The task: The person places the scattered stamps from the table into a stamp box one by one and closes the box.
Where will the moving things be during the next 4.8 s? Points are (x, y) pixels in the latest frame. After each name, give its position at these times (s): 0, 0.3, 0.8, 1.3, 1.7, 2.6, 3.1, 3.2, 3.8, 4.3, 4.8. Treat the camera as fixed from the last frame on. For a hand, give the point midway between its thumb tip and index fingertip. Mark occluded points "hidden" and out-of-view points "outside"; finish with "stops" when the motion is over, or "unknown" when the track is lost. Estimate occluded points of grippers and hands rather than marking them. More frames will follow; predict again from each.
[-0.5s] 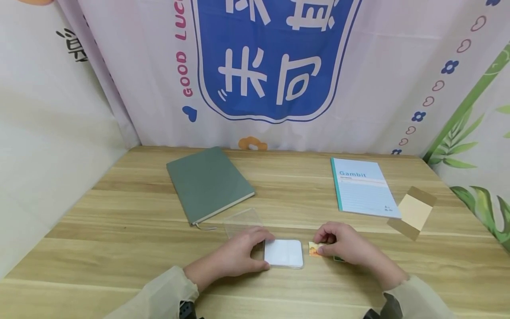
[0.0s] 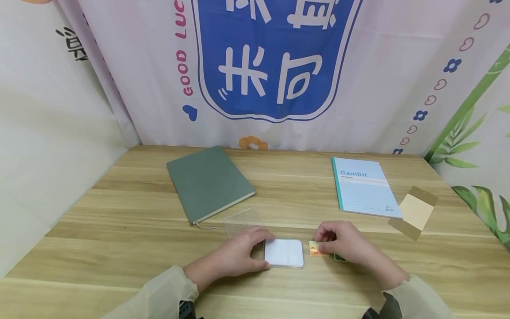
orange and yellow stamp: (318, 248) (319, 246) (313, 242) (300, 243) (287, 250) (277, 254) stops
right hand: (309, 244) (310, 239) (305, 236) (292, 237) (279, 242) (269, 249) (269, 249) (269, 248) (281, 233) (311, 237) (327, 247)

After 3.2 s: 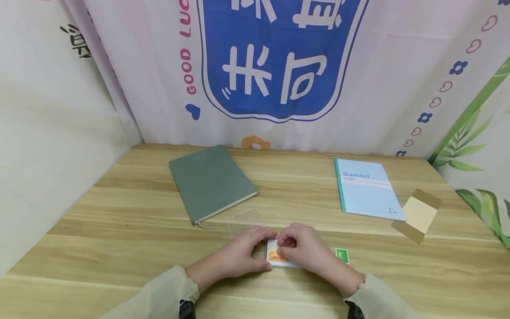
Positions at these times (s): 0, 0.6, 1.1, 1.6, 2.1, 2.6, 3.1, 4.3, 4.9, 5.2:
green stamp: (342, 255) (342, 255) (342, 255) (342, 255) (342, 254) (343, 255) (343, 255) (330, 251) (316, 249) (311, 251)
right hand: (271, 249) (284, 234) (313, 238) (330, 248) (334, 250) (336, 251) (336, 252) (323, 245) (311, 244) (305, 246)

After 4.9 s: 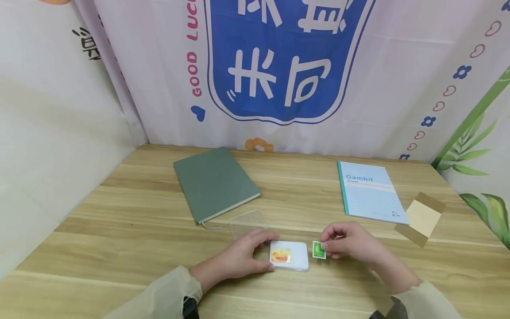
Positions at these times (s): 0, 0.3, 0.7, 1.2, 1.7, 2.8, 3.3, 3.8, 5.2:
green stamp: (320, 250) (314, 251) (307, 253) (303, 254) stops
right hand: (314, 245) (308, 247) (301, 248) (295, 248) (293, 247) (283, 217) (262, 216) (255, 219) (259, 221)

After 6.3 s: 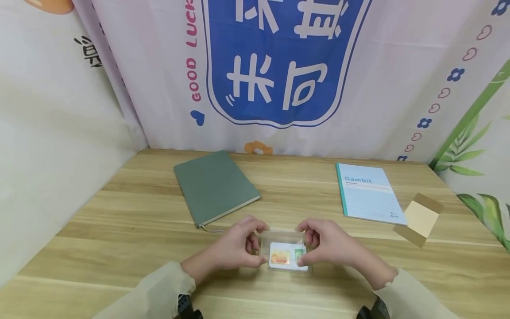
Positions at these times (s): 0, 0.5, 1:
left hand: (260, 245) (266, 251) (268, 255)
right hand: (290, 247) (295, 257) (294, 259)

